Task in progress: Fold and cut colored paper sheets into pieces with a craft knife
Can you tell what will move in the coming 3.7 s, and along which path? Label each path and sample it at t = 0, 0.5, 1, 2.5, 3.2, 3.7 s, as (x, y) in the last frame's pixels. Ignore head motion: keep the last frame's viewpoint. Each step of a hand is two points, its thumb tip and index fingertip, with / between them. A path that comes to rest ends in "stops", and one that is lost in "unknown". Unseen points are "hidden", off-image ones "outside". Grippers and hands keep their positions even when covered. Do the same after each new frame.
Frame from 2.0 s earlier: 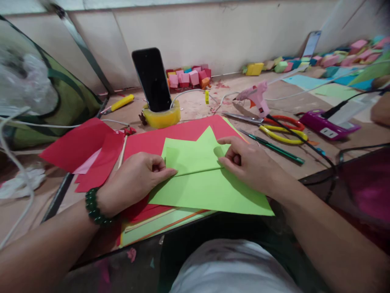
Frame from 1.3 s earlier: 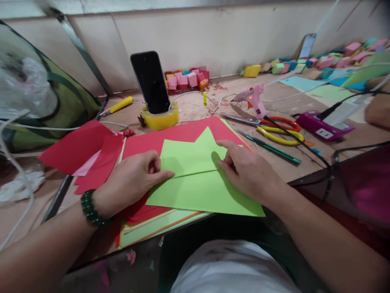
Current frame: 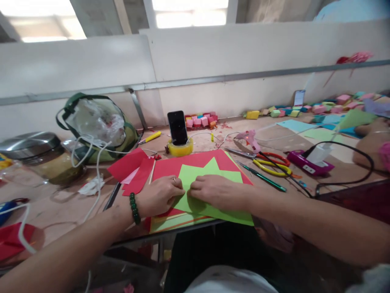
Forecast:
green craft knife: (263, 177) (263, 177) (263, 177) (262, 190) (264, 199) (265, 206)
notched green paper with pointed tip: (200, 173) (201, 179) (210, 178) (215, 193) (213, 190) (212, 189)
left hand: (174, 194)/(184, 201) (172, 198)/(186, 197) (206, 186)/(204, 169) (213, 183)/(206, 187) unknown
right hand: (203, 196)/(196, 196) (242, 194)/(239, 200) (276, 186)/(274, 188) (273, 190)/(265, 192) unknown

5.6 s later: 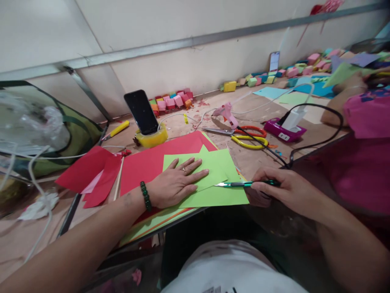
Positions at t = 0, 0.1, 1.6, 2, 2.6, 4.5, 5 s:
green craft knife: (245, 185) (242, 183) (236, 187) (231, 187) (232, 188) hidden (225, 193)
large green paper sheet: (213, 191) (218, 185) stops
right hand: (249, 183)/(254, 190) (248, 183)/(253, 188) (243, 187)/(248, 192) (240, 188)/(243, 193) (240, 187)/(245, 189) unknown

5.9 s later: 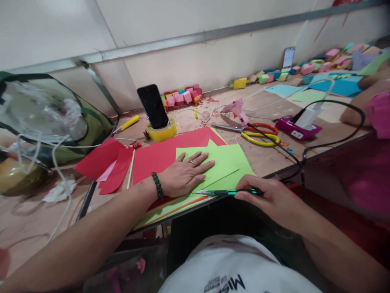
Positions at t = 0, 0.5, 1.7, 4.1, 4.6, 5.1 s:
green craft knife: (229, 193) (233, 203) (248, 150) stops
left hand: (206, 176)/(215, 163) (207, 179)/(214, 163) (206, 177)/(198, 165) unknown
right hand: (238, 193)/(242, 197) (248, 194)/(250, 198) (258, 149)/(253, 149) (260, 151)/(257, 153) stops

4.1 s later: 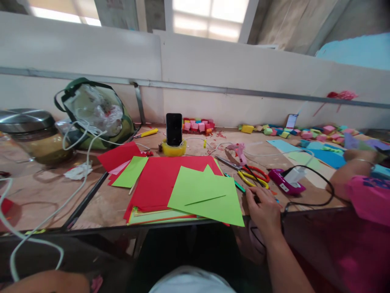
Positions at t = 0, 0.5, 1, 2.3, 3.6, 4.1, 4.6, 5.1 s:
notched green paper with pointed tip: (202, 186) (202, 186) (202, 186) (203, 186) (141, 168) stops
large green paper sheet: (210, 205) (210, 205) (210, 205) (210, 205) (194, 182) (190, 174) (200, 194) (198, 185)
red paper sheet: (163, 181) (163, 181) (163, 181) (163, 181) (192, 196) (206, 178) (208, 187) (208, 187)
right hand: (248, 190)/(245, 191) (248, 191)/(245, 191) (248, 190)/(245, 191) (229, 175)/(217, 176) (214, 200)/(207, 194) (213, 176)/(223, 183) (226, 217)/(209, 196) (218, 194)/(227, 197)

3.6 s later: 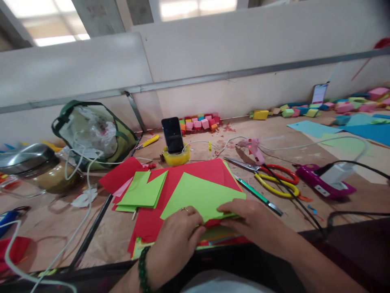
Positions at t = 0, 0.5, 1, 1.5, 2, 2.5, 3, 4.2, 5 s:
large green paper sheet: (201, 198) (195, 188) (209, 213) (206, 201) (203, 202) (199, 213) (194, 233) (194, 233) (193, 210)
red paper sheet: (198, 223) (211, 203) (214, 225) stops
left hand: (203, 229)/(204, 228) (201, 201)/(188, 210) (212, 248)/(201, 215) (217, 226)/(202, 221) (201, 195)/(191, 202) (196, 188)/(191, 180) (194, 208)/(194, 206) (197, 208)/(195, 210) (191, 186)/(188, 192)
right hand: (227, 220)/(218, 212) (222, 189)/(237, 197) (245, 245)/(220, 216) (232, 213)/(243, 215) (211, 195)/(214, 184) (212, 203)/(231, 201) (205, 217)/(225, 213) (205, 216)/(226, 215) (232, 184)/(226, 166)

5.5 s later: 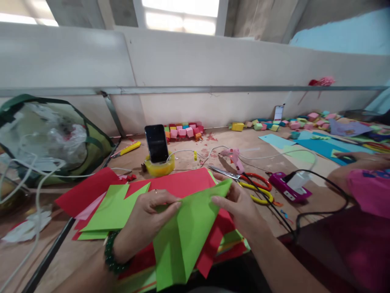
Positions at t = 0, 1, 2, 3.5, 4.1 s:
large green paper sheet: (189, 228) (189, 237) (188, 239) (189, 240) (189, 237)
left hand: (180, 203)/(180, 210) (188, 215)/(179, 217) (185, 215)/(172, 224) (183, 214)/(175, 220) (182, 216)/(174, 221)
right hand: (212, 198)/(214, 176) (216, 194)/(223, 173) (221, 193)/(230, 172) (230, 197)/(238, 175) (234, 196)/(237, 176)

